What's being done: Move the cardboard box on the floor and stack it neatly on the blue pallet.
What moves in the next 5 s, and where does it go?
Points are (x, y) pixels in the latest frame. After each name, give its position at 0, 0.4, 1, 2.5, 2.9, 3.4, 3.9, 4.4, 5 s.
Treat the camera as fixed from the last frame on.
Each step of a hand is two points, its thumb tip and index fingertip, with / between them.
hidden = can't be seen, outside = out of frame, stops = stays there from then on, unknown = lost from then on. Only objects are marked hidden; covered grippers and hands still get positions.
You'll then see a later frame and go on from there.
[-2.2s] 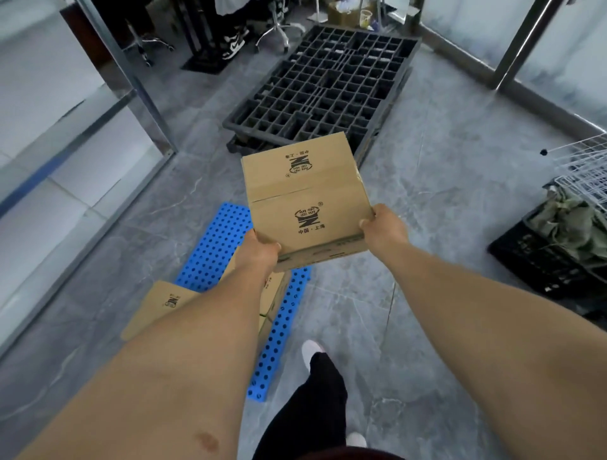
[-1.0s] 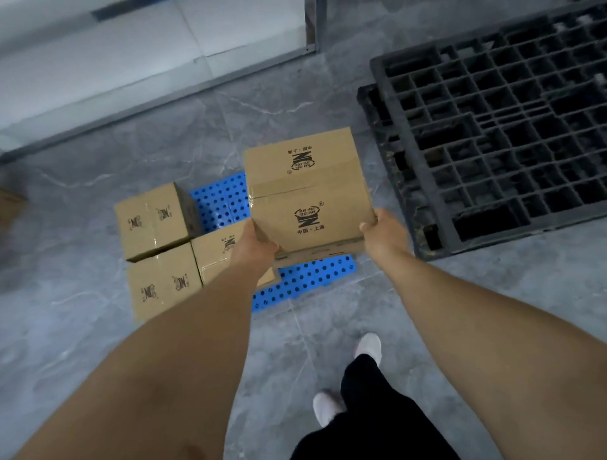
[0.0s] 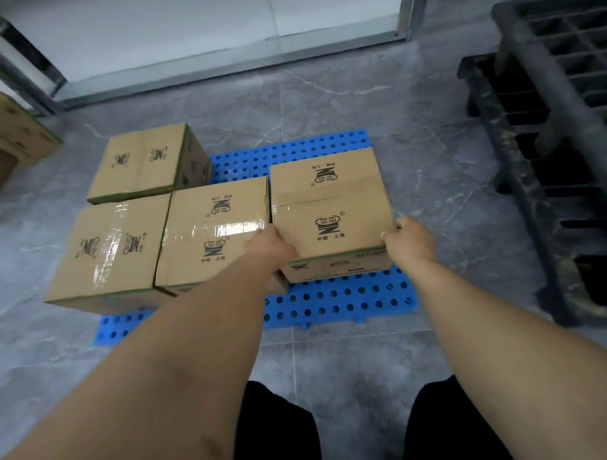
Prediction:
brown cardboard box with black logos: (329, 211) (326, 224) (324, 228) (297, 193) (297, 193) (297, 193) (297, 193) hidden hidden
left hand: (293, 251)/(280, 234) (287, 266)/(274, 246) (282, 265)/(284, 264) (265, 265)/(240, 236) (153, 225)/(131, 213) unknown
right hand: (386, 231)/(388, 230) (382, 242)/(382, 238) (379, 247)/(379, 243) (347, 249)/(359, 242) (324, 165)/(362, 173) unknown

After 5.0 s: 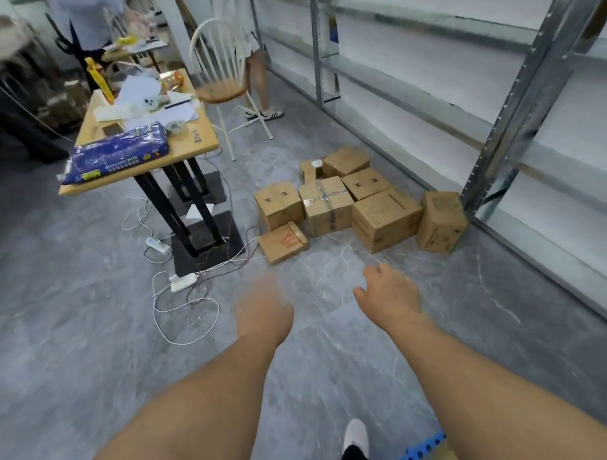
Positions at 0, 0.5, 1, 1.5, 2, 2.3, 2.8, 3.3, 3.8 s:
brown cardboard box with black logos and green edge: (279, 205) (279, 205) (279, 205) (279, 205) (279, 205) (277, 203) (278, 211) (275, 205) (283, 180)
left hand: (286, 297)/(267, 269) (288, 208)/(270, 197) (263, 160)/(252, 150) (263, 144)/(255, 147) (270, 170)/(258, 172) (272, 194)/(263, 197) (269, 207)/(260, 212) (264, 200)/(258, 199) (270, 170)/(264, 170)
right hand: (357, 280)/(365, 270) (328, 194)/(338, 198) (298, 145)/(301, 145) (288, 133)/(295, 136) (287, 163)/(293, 163) (288, 188)/(292, 188) (294, 194)/(297, 191) (292, 191)/(295, 191) (302, 162)/(302, 161)

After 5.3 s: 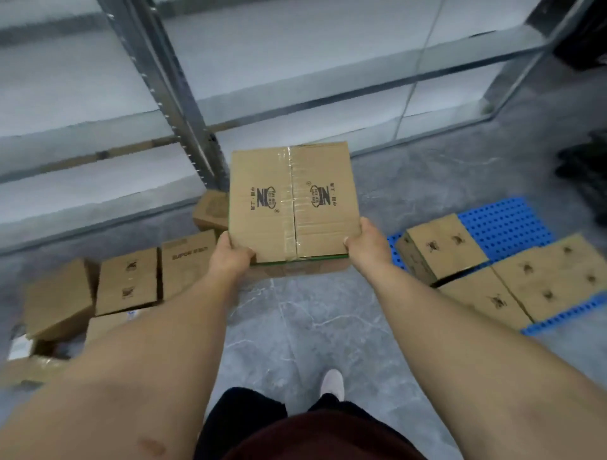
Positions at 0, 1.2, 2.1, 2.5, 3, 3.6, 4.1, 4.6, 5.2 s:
brown cardboard box with black logos and green edge: (293, 205) (431, 163) (499, 95) (501, 72) (543, 98) (572, 151) (558, 180) (507, 214) (493, 231)
left hand: (250, 248)/(241, 233) (376, 162)/(380, 154) (451, 87)/(453, 78) (458, 53)/(464, 49) (509, 68)/(521, 67) (558, 112)/(571, 118) (565, 148)/(571, 154) (518, 190)/(527, 198) (501, 208)/(511, 217)
right hand: (351, 236)/(349, 227) (463, 208)/(474, 201) (523, 129)/(528, 127) (508, 103)/(520, 106) (529, 121)/(539, 128) (540, 157)/(542, 163) (525, 175)/(523, 181) (477, 205)/(473, 211) (466, 223)/(463, 230)

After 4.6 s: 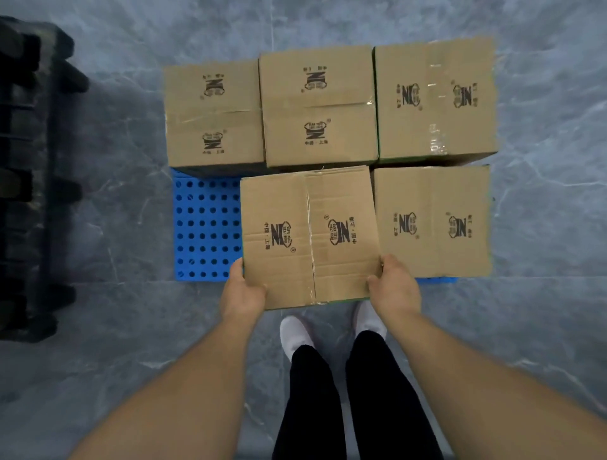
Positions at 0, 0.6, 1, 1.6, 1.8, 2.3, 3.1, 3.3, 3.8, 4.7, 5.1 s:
brown cardboard box with black logos and green edge: (309, 237) (317, 222) stops
left hand: (260, 282)/(243, 256) (273, 261)/(260, 238) (277, 260)/(256, 234) (313, 274)/(281, 238) (339, 295)/(298, 260) (591, 386)/(477, 254) unknown
right hand: (376, 275)/(380, 267) (371, 252)/(378, 240) (376, 253)/(378, 239) (424, 269)/(422, 244) (452, 290)/(454, 268) outside unknown

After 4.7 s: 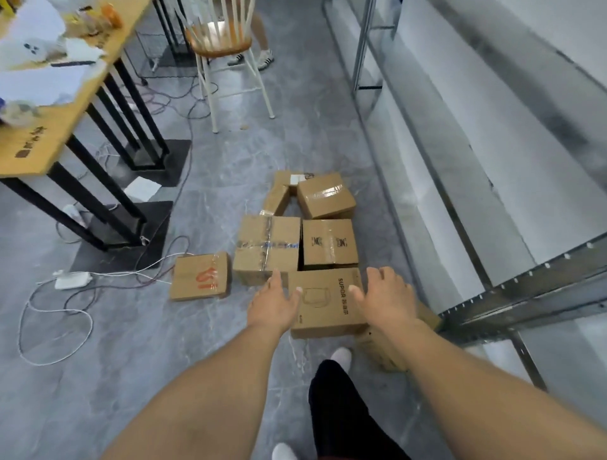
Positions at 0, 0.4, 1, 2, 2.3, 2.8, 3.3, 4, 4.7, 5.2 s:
brown cardboard box with black logos: (329, 243) (329, 243) (329, 243) (339, 214) (344, 200) (357, 207) (401, 287) outside outside hidden
left hand: (298, 285)/(274, 266) (321, 230)/(307, 222) (321, 240)/(313, 238) (316, 226)/(310, 217) (312, 213)/(303, 197) (305, 216)/(312, 203) (334, 269)/(348, 255) outside outside outside
right hand: (351, 282)/(369, 272) (355, 230)/(369, 227) (348, 243)/(358, 243) (362, 233)/(367, 232) (369, 225)/(378, 224) (375, 246)/(389, 247) (395, 356)/(418, 369) outside outside unknown

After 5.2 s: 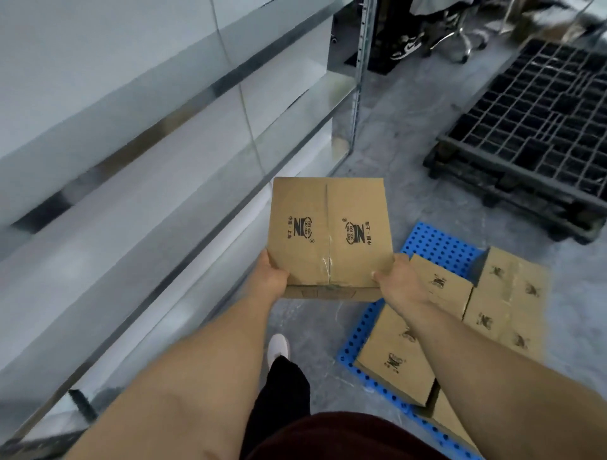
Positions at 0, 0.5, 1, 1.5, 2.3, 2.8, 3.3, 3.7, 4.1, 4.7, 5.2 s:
brown cardboard box with black logos: (330, 235) (352, 170) (422, 142) (495, 139) (506, 172) (471, 216) (456, 243) (452, 247) (452, 250) (465, 233) (465, 233)
left hand: (283, 270)/(274, 248) (300, 179)/(303, 164) (378, 134)/(380, 121) (454, 119)/(462, 113) (486, 140)/(500, 142) (461, 186)/(473, 189) (443, 215)/(456, 217) (439, 219)/(451, 221) (439, 222)/(452, 223) (463, 207)/(479, 207) (498, 180)/(514, 185)
right hand: (374, 269)/(387, 262) (375, 208)/(390, 208) (429, 178)/(440, 184) (493, 170)/(497, 179) (480, 187)/(478, 196) (446, 227)/(442, 234) (434, 252)/(430, 258) (429, 256)/(429, 263) (428, 257)/(431, 267) (444, 235)/(446, 242) (480, 205)/(477, 217)

